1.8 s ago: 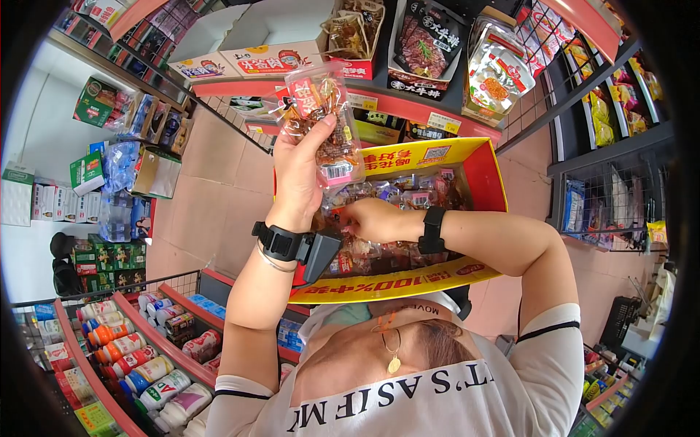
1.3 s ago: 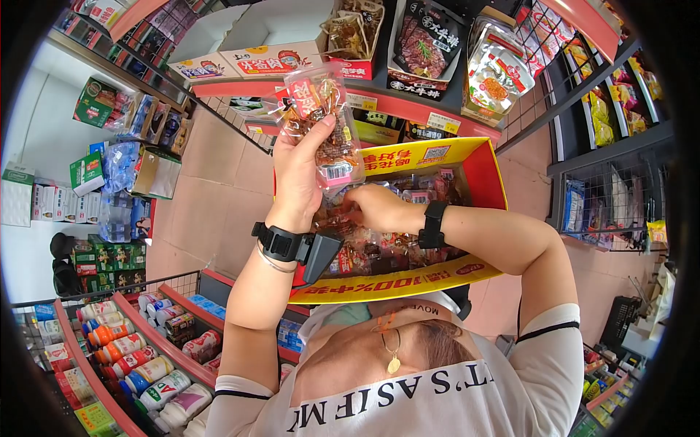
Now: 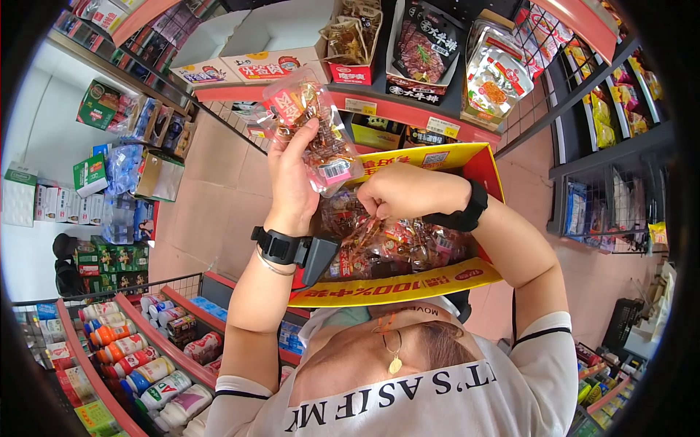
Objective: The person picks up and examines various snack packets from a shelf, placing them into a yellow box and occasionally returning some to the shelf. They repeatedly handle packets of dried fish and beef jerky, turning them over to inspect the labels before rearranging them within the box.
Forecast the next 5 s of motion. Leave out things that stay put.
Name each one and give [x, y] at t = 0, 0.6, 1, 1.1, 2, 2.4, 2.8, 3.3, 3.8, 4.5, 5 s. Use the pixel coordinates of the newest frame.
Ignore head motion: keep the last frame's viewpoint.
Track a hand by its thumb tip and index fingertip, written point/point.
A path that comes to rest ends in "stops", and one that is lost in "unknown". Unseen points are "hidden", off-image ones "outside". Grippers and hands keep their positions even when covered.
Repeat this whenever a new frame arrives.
bunch of clear meat snack packets with pink labels: [313, 133] [352, 162] [352, 161] [351, 161] [358, 144] [357, 151] [333, 134] [333, 134] [335, 140] [340, 130] [348, 132]
clear meat snack packet with pink ends: [363, 233] [384, 200] [378, 196] [376, 194] [377, 158] [372, 96] [366, 88] [337, 102] [361, 110] [375, 111] [377, 121]
left hand: [314, 124]/[311, 112] [363, 156]/[364, 132] [369, 159]/[374, 140] [368, 156]/[374, 139] [353, 143]/[366, 131] [345, 130]/[356, 118] [310, 116]/[327, 104] [317, 114]/[329, 102] [349, 133]/[343, 113] [348, 129]/[343, 110] [349, 126]/[347, 108]
right hand: [385, 212]/[380, 210] [379, 160]/[369, 148] [376, 136]/[366, 127] [376, 134]/[366, 125] [399, 101]/[390, 92] [429, 78]/[428, 71] [413, 93]/[411, 87] [387, 111]/[383, 106] [361, 129]/[362, 110] [369, 119]/[360, 113] [368, 133]/[357, 109]

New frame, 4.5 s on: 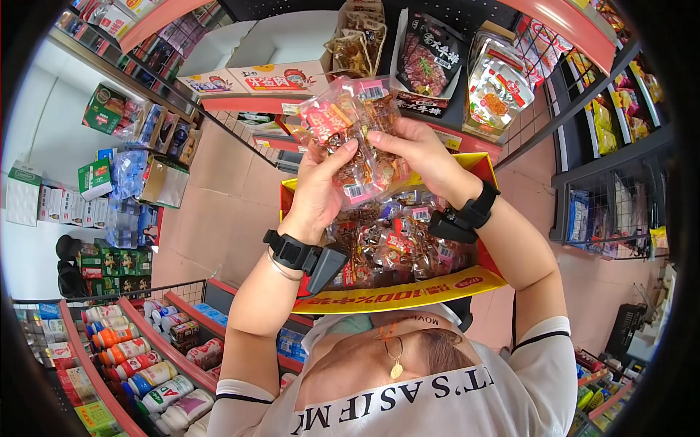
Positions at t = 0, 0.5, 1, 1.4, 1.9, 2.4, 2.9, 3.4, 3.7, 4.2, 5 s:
bunch of clear meat snack packets with pink labels: [345, 144] [352, 147] [366, 136] [371, 131] [373, 131] [360, 144] [373, 122] [356, 111] [286, 66] [256, 30] [292, 55]
clear meat snack packet with pink ends: [378, 126] [381, 136] [400, 114] [410, 109] [400, 121] [389, 134] [401, 114] [378, 117] [299, 74] hidden hidden
left hand: [352, 144]/[348, 125] [354, 141]/[352, 122] [312, 129]/[340, 114] [311, 127]/[341, 114] [309, 128]/[337, 116] [318, 127]/[354, 115] [391, 171]/[364, 125] [362, 147]/[343, 118] [290, 99]/[283, 82] [263, 34]/[251, 23] [261, 50]/[248, 24]
right hand: [373, 134]/[364, 128] [371, 148]/[362, 124] [395, 115]/[379, 106] [412, 98]/[392, 90] unknown

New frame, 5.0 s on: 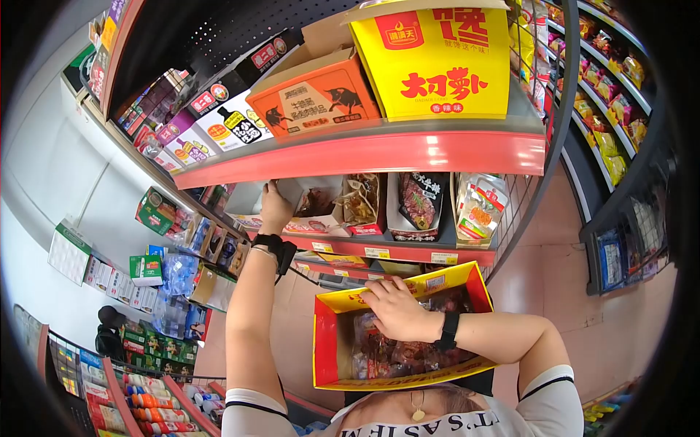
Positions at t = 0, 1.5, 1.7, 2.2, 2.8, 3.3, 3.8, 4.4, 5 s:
clear meat snack packet with pink ends: hidden hidden hidden hidden [373, 312] [346, 283] [350, 285] [350, 285] [354, 291]
left hand: [290, 199]/[276, 176] [352, 281]/[358, 271] [357, 283]/[364, 273] [359, 284]/[367, 275] [374, 296]/[389, 289] [333, 272]/[345, 261] [341, 274]/[353, 263] [342, 273]/[354, 264] [336, 273]/[377, 275]
right hand: [378, 316]/[367, 297] [407, 343]/[402, 331] [422, 333]/[412, 323] [427, 324]/[424, 321] [380, 272]/[380, 273] [385, 318]/[384, 312] [407, 340]/[400, 338] [406, 364]/[402, 355] [378, 272]/[389, 272]

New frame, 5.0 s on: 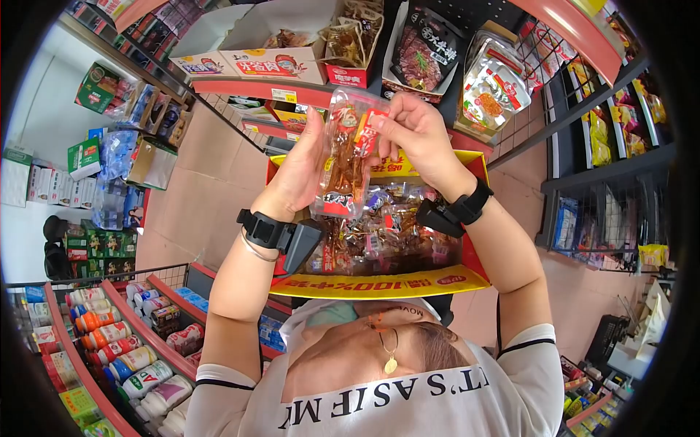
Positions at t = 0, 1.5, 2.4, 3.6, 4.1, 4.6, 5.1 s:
clear meat snack packet with pink ends: [335, 142] [343, 167] [340, 180] [359, 165] [322, 107] [255, 18] [277, 30]
clear meat snack packet with red label: [348, 158] [346, 148] [358, 162] [373, 153] [321, 97] [258, 18] [279, 30]
left hand: [315, 109]/[370, 126] [352, 143]/[361, 126] [360, 150]/[383, 138] [369, 183]/[371, 134] [325, 121]/[323, 95] [257, 27]/[259, 20] [272, 31]/[273, 24]
right hand: [376, 120]/[390, 124] [384, 112]/[391, 113] [393, 111]/[403, 111] [399, 101]/[405, 101] [374, 140]/[376, 134] [366, 164]/[376, 155] [369, 163]/[372, 151]

